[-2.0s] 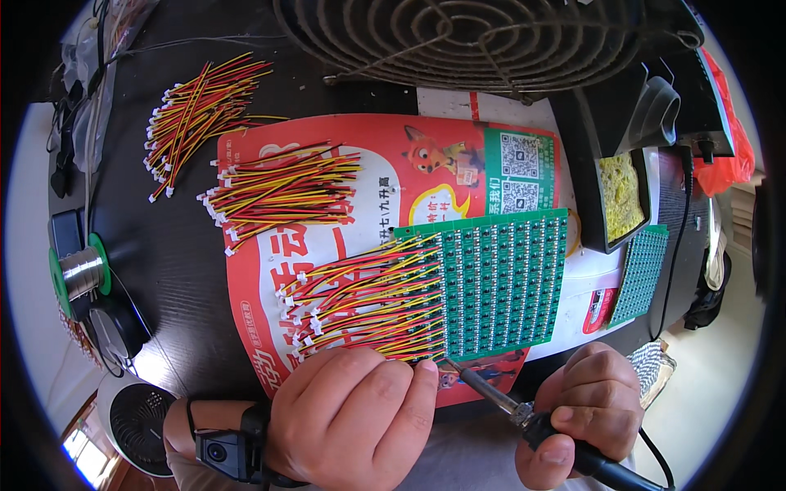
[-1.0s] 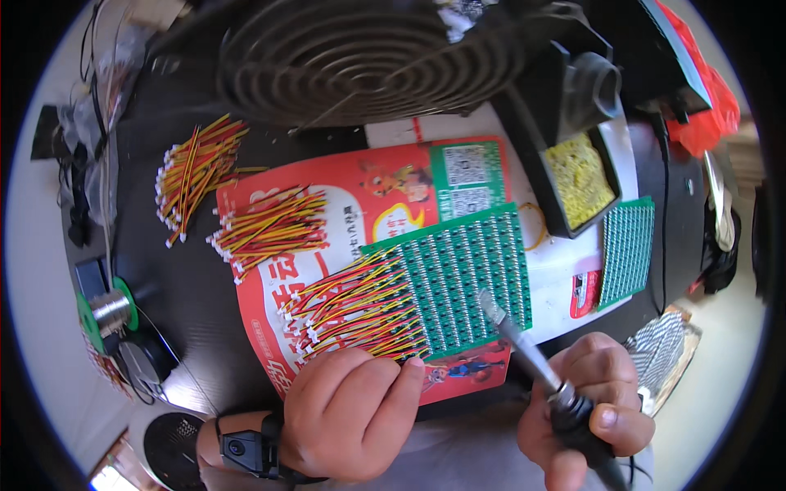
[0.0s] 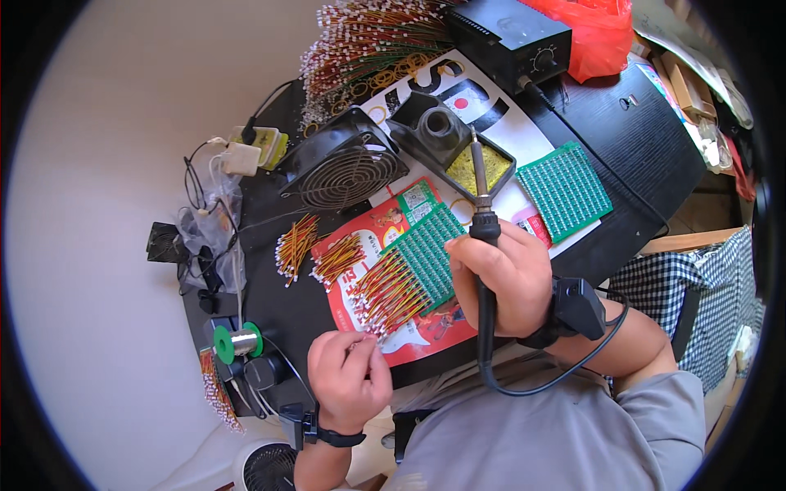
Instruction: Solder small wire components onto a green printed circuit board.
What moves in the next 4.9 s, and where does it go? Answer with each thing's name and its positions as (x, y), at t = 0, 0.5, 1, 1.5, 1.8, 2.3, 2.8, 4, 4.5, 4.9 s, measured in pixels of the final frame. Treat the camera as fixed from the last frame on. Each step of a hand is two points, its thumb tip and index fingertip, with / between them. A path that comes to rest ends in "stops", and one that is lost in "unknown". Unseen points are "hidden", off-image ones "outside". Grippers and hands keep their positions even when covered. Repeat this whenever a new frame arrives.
black-handled soldering iron: (485, 230) (490, 226) (491, 224) (487, 220) (499, 210) (478, 232) (462, 238) (468, 217) (474, 235) (454, 225)
left hand: (373, 351)/(376, 342) (351, 410)/(349, 406) (400, 476)/(402, 467) outside outside (316, 470)/(340, 461) (336, 462)/(315, 464) unknown
right hand: (462, 266)/(458, 251) (473, 247)/(464, 247) (476, 218)/(472, 210) (472, 225)/(470, 212) (484, 233)/(472, 226) (466, 256)/(453, 249) (454, 266)/(444, 257) (458, 249)/(452, 246) (461, 238)/(457, 240) (453, 253)/(441, 247)

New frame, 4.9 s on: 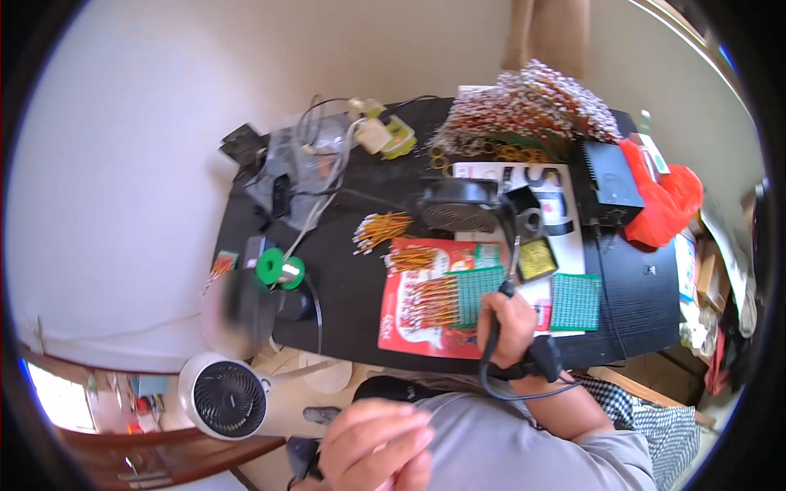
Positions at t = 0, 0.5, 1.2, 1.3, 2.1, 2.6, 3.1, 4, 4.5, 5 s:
black-handled soldering iron: (506, 291) (498, 304) (501, 299) (504, 300) (514, 306) (521, 311) (528, 317) (518, 322) (525, 313) (536, 311)
left hand: (433, 468)/(437, 436) (359, 479)/(366, 458) outside outside (243, 413)/(245, 425) (408, 270)/(411, 249) (404, 275)/(413, 254) (396, 273)/(407, 262) stops
right hand: (492, 307)/(491, 300) (484, 321)/(483, 312) (485, 316)/(485, 308) (489, 316)/(486, 308) (498, 316)/(493, 310) (498, 320)/(500, 310) (506, 324)/(503, 312) (493, 333)/(491, 322) (500, 327)/(499, 310) (500, 324)/(508, 311)

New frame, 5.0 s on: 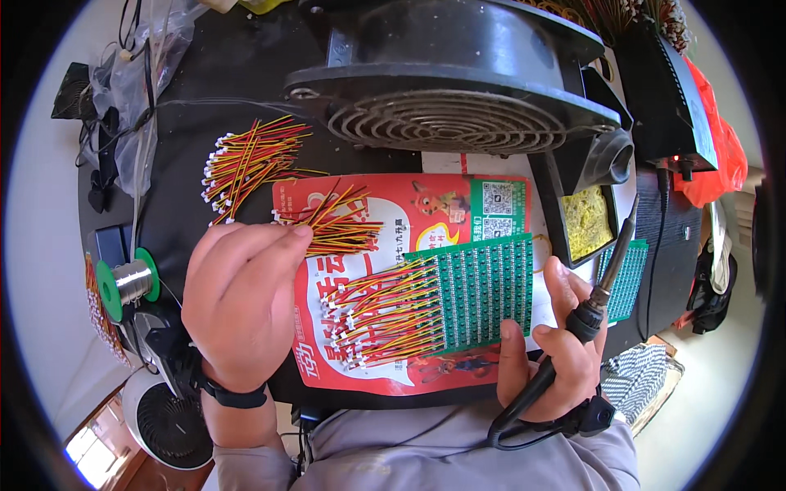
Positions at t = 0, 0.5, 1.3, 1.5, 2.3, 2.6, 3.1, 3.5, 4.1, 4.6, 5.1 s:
black-handled soldering iron: (585, 320) (545, 314) (548, 342) (571, 357) (545, 359) (543, 361) (539, 352) (533, 348) (537, 350) (548, 349) (539, 372)
green circuit board panel with attached wires: (472, 297) (469, 294) (449, 312) stops
red, yellow and black wire lead with white plug: (307, 223) (264, 254) (231, 307) (240, 313) (321, 340) (330, 333) (340, 340) (352, 336) (359, 334) (366, 332) (341, 309)
left hand: (293, 254)/(304, 229) (263, 259)/(246, 224) (258, 301)/(268, 292) (266, 308)/(271, 298) (332, 336)/(322, 321) (340, 322)/(325, 314) (356, 336)/(351, 320) (361, 335)/(361, 320) (375, 317)/(381, 312) (366, 339)/(369, 326) (353, 316)/(335, 296)
right hand: (511, 324)/(539, 324) (490, 332)/(503, 316) (493, 356)/(504, 345) (505, 395)/(536, 366) (516, 372)/(550, 330) (514, 375)/(546, 334) (512, 367)/(545, 324) (505, 365)/(541, 320) (510, 372)/(550, 320) (526, 359)/(559, 316) (491, 426)/(545, 377)

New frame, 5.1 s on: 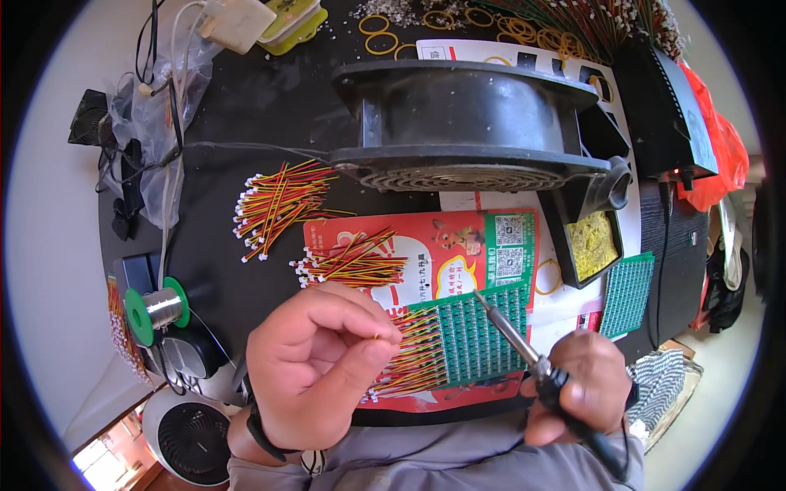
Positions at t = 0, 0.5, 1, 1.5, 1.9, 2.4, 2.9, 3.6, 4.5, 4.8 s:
black-handled soldering iron: (553, 385) (558, 385) (559, 382) (537, 342) (553, 379) (536, 373) (531, 372) (550, 375) (532, 367) (531, 364)
red, yellow and black wire lead with white plug: (378, 338) (440, 418) (446, 403) (426, 363) (411, 334) (417, 330) (417, 331) (418, 330) stops
left hand: (389, 343)/(372, 326) (439, 436)/(433, 425) (473, 398)/(478, 383) (418, 348)/(429, 335) (413, 347)/(432, 327) (413, 344)/(433, 324) (416, 341)/(434, 321) (419, 344)/(435, 325) (421, 344)/(442, 325) (422, 344)/(445, 323)
right hand: (510, 436)/(557, 389) (464, 414)/(493, 420) (468, 405)/(491, 415) (483, 361)/(489, 352) (541, 459)/(570, 359) (514, 394)/(555, 356) (505, 397)/(545, 359) (530, 413)/(571, 360) (511, 380)/(548, 349) (510, 379)/(550, 345)

